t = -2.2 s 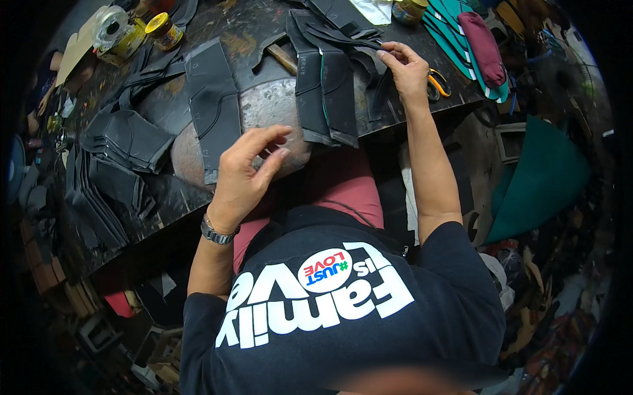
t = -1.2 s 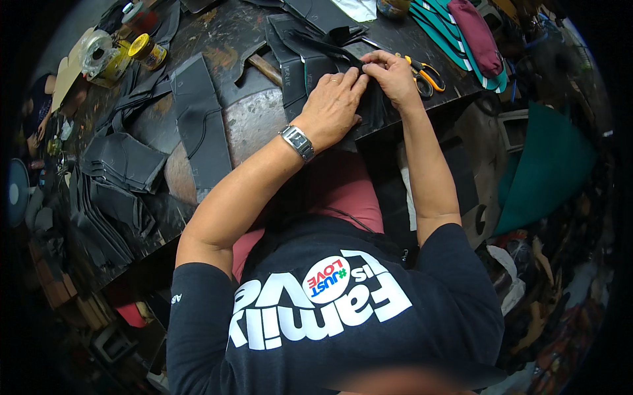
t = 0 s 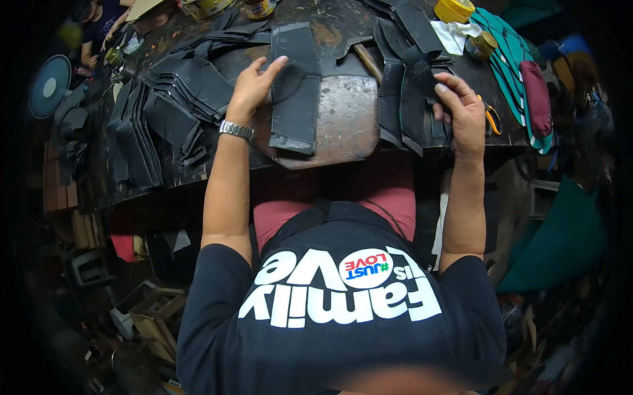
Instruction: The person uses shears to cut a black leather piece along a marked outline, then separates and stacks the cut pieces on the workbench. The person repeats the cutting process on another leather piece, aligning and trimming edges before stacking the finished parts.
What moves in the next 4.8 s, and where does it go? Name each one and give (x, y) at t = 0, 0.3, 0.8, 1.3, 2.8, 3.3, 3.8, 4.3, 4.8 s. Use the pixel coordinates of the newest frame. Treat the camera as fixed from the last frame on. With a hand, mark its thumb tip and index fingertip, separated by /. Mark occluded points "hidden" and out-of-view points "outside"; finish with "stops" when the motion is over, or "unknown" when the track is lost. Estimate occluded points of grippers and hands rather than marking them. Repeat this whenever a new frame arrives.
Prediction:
black leather panel stack: (295, 89) (297, 91) (327, 115) (327, 125) (318, 133) stops
bunch of black leather strips: (425, 79) (395, 76) (383, 124) (310, 114) (300, 105) stops
wide black leather panel stack: (405, 89) (405, 89) (405, 89) (405, 89) (405, 89) (400, 91) (408, 95) (420, 135) (392, 116)
bunch of black leather strips: hidden hidden hidden hidden (434, 104) (438, 70) (440, 87) (441, 104) (442, 140)
left hand: (283, 60)/(262, 60) (293, 58)/(284, 49) (315, 108)/(319, 83) (308, 120)/(315, 98) (277, 94)/(264, 76) (404, 68)/(377, 77) (402, 69)/(398, 70) (412, 106)/(415, 95) (394, 121)/(391, 94)
right hand: (439, 88)/(434, 77) (413, 89)/(407, 79) (357, 85)/(350, 58) (357, 94)/(357, 71) (438, 91)/(444, 90) (424, 94)/(428, 88) (441, 91)/(442, 83) (454, 101)/(448, 91) (444, 88)/(436, 90)

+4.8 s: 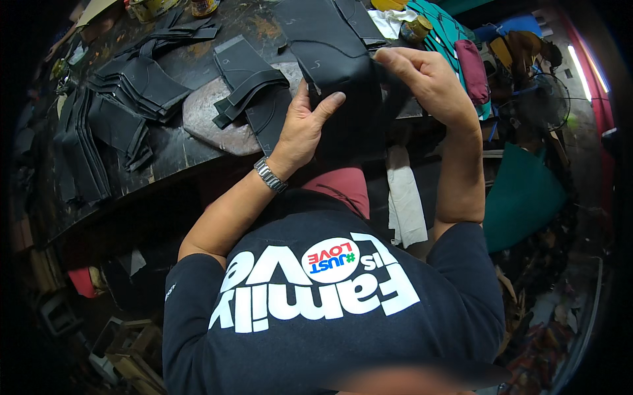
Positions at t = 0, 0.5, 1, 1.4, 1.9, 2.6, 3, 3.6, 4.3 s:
wide black leather panel stack: (342, 81) (314, 82) (255, 102) (257, 105) (257, 105) (269, 148) (367, 57) (440, 73) (446, 72)
bunch of black leather strips: (391, 99) (349, 116) (257, 92) (249, 96) (246, 101) (292, 146) (392, 89) (435, 62) (443, 65)
left hand: (340, 95)/(335, 71) (335, 108)/(328, 74) (235, 82)/(241, 66) (242, 104)/(239, 94) (239, 108)/(235, 98) (223, 69)/(231, 62) (164, 108)/(169, 97) (211, 132)/(214, 125) (223, 185)/(226, 186)
right hand: (387, 58)/(377, 64) (356, 73)/(358, 53) (276, 51)/(280, 32) (264, 72)/(292, 52) (256, 83)/(273, 66) (295, 174)/(272, 117) (389, 111)/(393, 64) (445, 66)/(446, 60) (459, 73)/(476, 73)

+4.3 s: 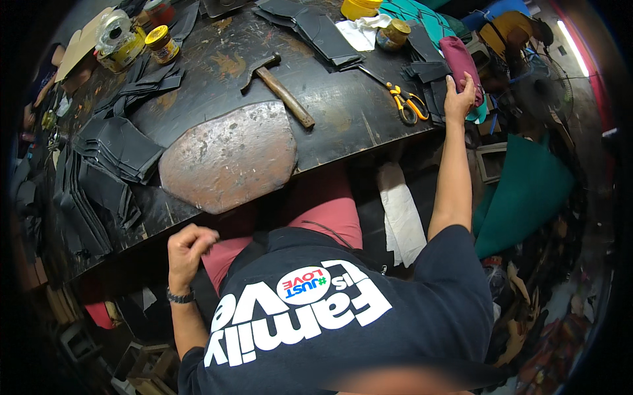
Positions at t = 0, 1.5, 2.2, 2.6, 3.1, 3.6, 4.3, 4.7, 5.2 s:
orange and black shears: (398, 94) (398, 94) (384, 109) (332, 201) (312, 206) (314, 206) (310, 199) (307, 199) (303, 206)
long black leather piece: (315, 29) (254, 96) (242, 138) (237, 137) (233, 138) (233, 138) (244, 148) stops
left hand: (210, 236)/(213, 236) (272, 111)/(270, 97) (258, 165)/(254, 142) (250, 160)/(247, 138) (246, 165)/(242, 144) (247, 168)/(245, 156) (261, 182)/(256, 162) (265, 186)/(261, 170) (243, 176)/(233, 150)
right hand: (447, 76)/(466, 72) (381, 88)/(375, 73) (402, 122)/(407, 118) (339, 228)/(340, 216) (321, 238)/(320, 219) (319, 239)/(323, 222) (308, 233)/(320, 217) (306, 232)/(320, 222) (306, 239)/(315, 225)

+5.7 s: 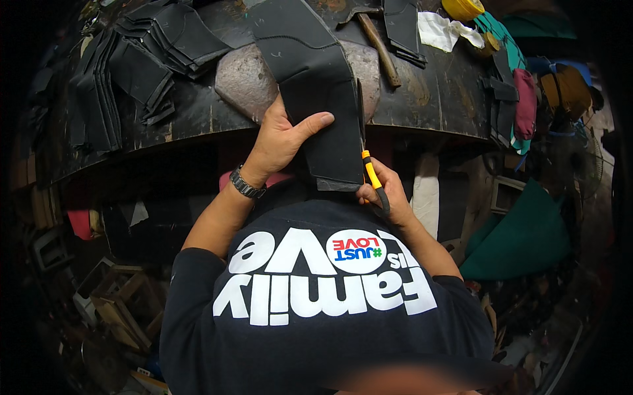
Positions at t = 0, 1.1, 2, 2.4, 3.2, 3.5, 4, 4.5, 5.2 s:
long black leather piece: (316, 91) (310, 113) (313, 117) (316, 117) (318, 118) (315, 119) (315, 120) (305, 115) (305, 115)
left hand: (327, 118)/(320, 89) (312, 101)/(315, 86) (320, 125)/(319, 105) (324, 129)/(322, 108) (325, 135)/(325, 118) (325, 138)/(324, 120) (325, 138)/(326, 121) (306, 103)/(308, 88) (307, 102)/(307, 81)

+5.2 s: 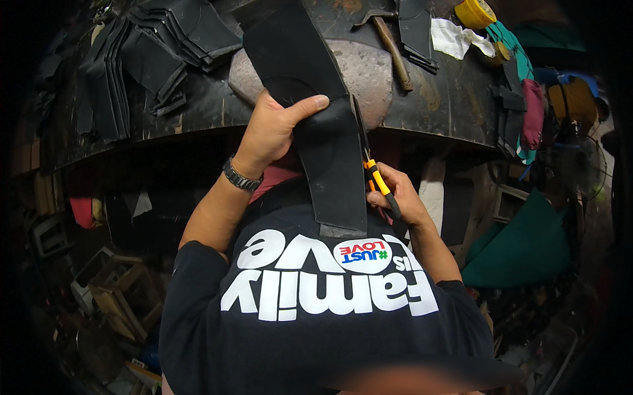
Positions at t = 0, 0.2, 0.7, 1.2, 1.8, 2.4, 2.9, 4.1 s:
orange and black shears: (369, 164) (368, 148) (371, 126) (371, 127) (373, 110) (377, 115) (379, 116) (377, 110)
long black leather piece: (318, 114) (320, 109) (325, 90) (322, 92) (323, 90) (334, 114) (336, 115) (338, 127)
left hand: (321, 101)/(322, 81) (327, 100)/(329, 78) (333, 81)/(334, 64) (333, 79)/(334, 57) (328, 42)/(333, 34) (340, 85)/(342, 66) (342, 86)/(344, 68) (343, 103)/(347, 86)
right hand: (360, 198)/(368, 185) (357, 184)/(365, 171) (356, 164)/(363, 152) (351, 164)/(364, 155) (359, 143)/(368, 144) (354, 143)/(357, 128) (356, 151)/(364, 132) (357, 137)/(363, 132)

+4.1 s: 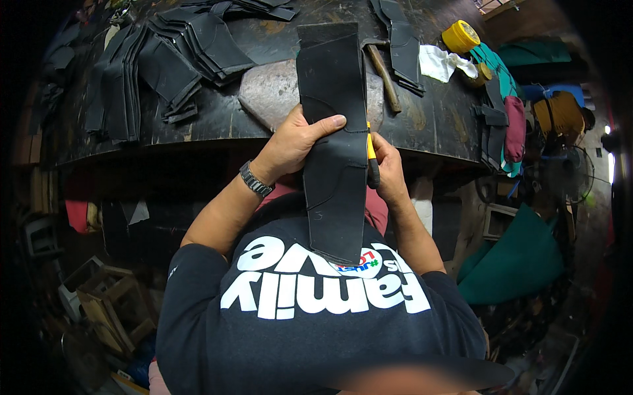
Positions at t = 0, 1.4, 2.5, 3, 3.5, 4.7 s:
orange and black shears: (369, 128) (382, 119) (459, 122) (399, 147) (388, 192) (382, 195)
long black leather piece: (335, 140) (347, 154) (451, 107) stops
long black leather piece: (401, 41) (401, 41) (404, 42) (381, 69) (348, 91) (350, 101)
left hand: (340, 120)/(344, 106) (353, 137)/(359, 128) (395, 54)/(382, 39) (365, 65)/(357, 47) (352, 117)/(355, 115) (355, 130)/(355, 131)
right hand: (351, 152)/(356, 148) (367, 140)/(369, 138) (437, 131)/(444, 137) (386, 169)/(390, 167) (377, 220)/(381, 203) (366, 223)/(381, 218)

